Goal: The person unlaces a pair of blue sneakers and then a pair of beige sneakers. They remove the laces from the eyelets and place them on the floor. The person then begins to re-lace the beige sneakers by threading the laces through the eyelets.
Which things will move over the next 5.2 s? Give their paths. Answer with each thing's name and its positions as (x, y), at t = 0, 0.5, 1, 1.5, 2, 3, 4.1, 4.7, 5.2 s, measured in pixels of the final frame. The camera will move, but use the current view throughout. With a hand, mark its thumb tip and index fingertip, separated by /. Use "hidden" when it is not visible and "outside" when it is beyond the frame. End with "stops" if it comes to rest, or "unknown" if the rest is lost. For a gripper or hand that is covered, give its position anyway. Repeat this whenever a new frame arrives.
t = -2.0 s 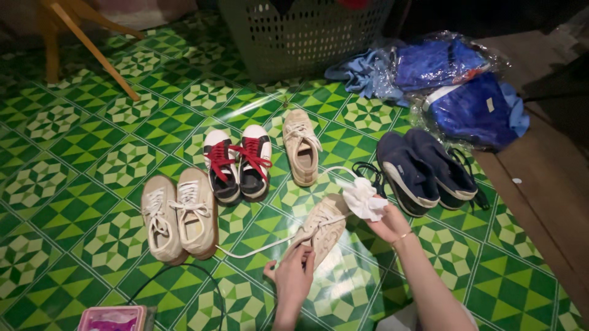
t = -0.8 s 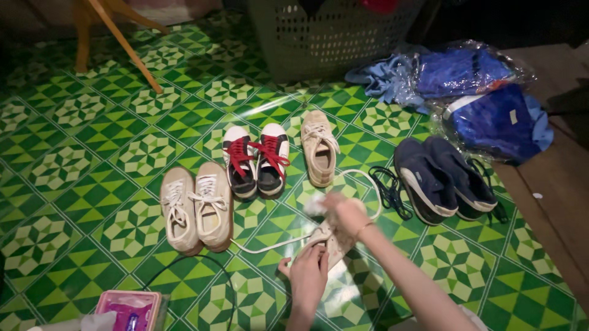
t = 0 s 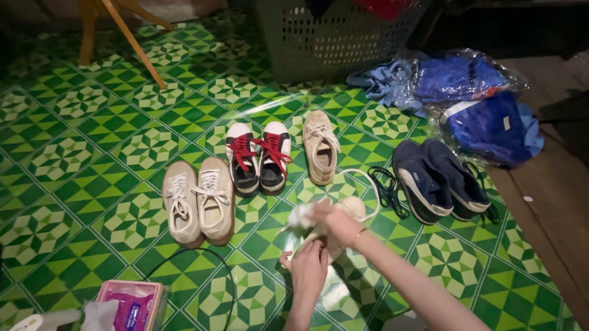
beige sneaker with loose white lace: (329, 239) (334, 225) (335, 228) (332, 234) (330, 234) (329, 233) (331, 230) (328, 235) (322, 238)
white wet wipe: (301, 216) (306, 232) (342, 215) (353, 178) (333, 210) (335, 190) (359, 194) (357, 247) (342, 242)
left hand: (324, 248)/(322, 246) (323, 249)/(321, 247) (322, 249)/(320, 243) (322, 247)/(320, 248) (323, 248)/(321, 246) (323, 248)/(321, 246) (322, 247)/(321, 247) (326, 255)/(325, 249) (327, 270)/(325, 244)
right hand: (322, 224)/(310, 217) (318, 238)/(305, 232) (323, 236)/(318, 232) (369, 200)/(358, 183) (347, 233)/(334, 217) (350, 219)/(338, 199) (359, 213)/(355, 204) (371, 247)/(361, 232) (355, 245)/(352, 228)

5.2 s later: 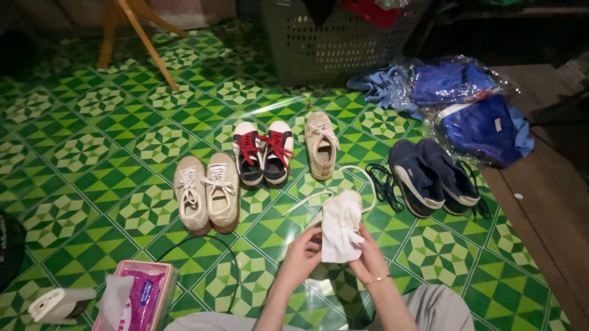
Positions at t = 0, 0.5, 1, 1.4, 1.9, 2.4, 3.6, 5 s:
beige sneaker with loose white lace: (322, 225) (336, 218) (332, 224) (331, 226) (336, 237) (337, 236) (332, 238) (333, 230)
white wet wipe: (341, 230) (312, 226) (313, 225) (294, 247) (297, 251) (302, 233) (344, 206) (342, 227)
left hand: (326, 253)/(325, 230) (310, 235)/(301, 229) (295, 228)/(302, 221) (288, 254)/(290, 246) (312, 270)/(309, 263) (303, 244)/(297, 238) (312, 243)/(311, 235) (308, 240)/(310, 232)
right hand: (353, 234)/(350, 219) (325, 245)/(317, 234) (319, 255)/(313, 250) (311, 252)/(314, 249) (300, 244)/(305, 247) (351, 235)/(349, 227) (353, 221)/(354, 213) (349, 240)/(342, 234)

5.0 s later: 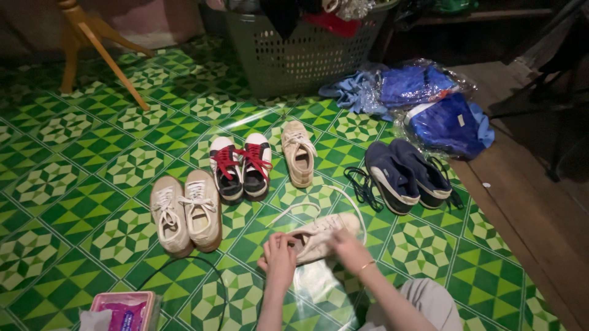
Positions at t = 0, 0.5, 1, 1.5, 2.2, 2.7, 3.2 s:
white wet wipe: (325, 234) (344, 212) (365, 208) (369, 216) stops
left hand: (293, 252)/(294, 243) (292, 250)/(289, 241) (295, 245)/(290, 240) (302, 235)/(296, 228) (303, 230)/(296, 230) stops
right hand: (333, 246)/(326, 241) (353, 226)/(350, 221) (367, 214)/(369, 209) (324, 234)/(324, 228) (321, 234)/(324, 230) (314, 242)/(318, 236) (327, 231)/(330, 230)

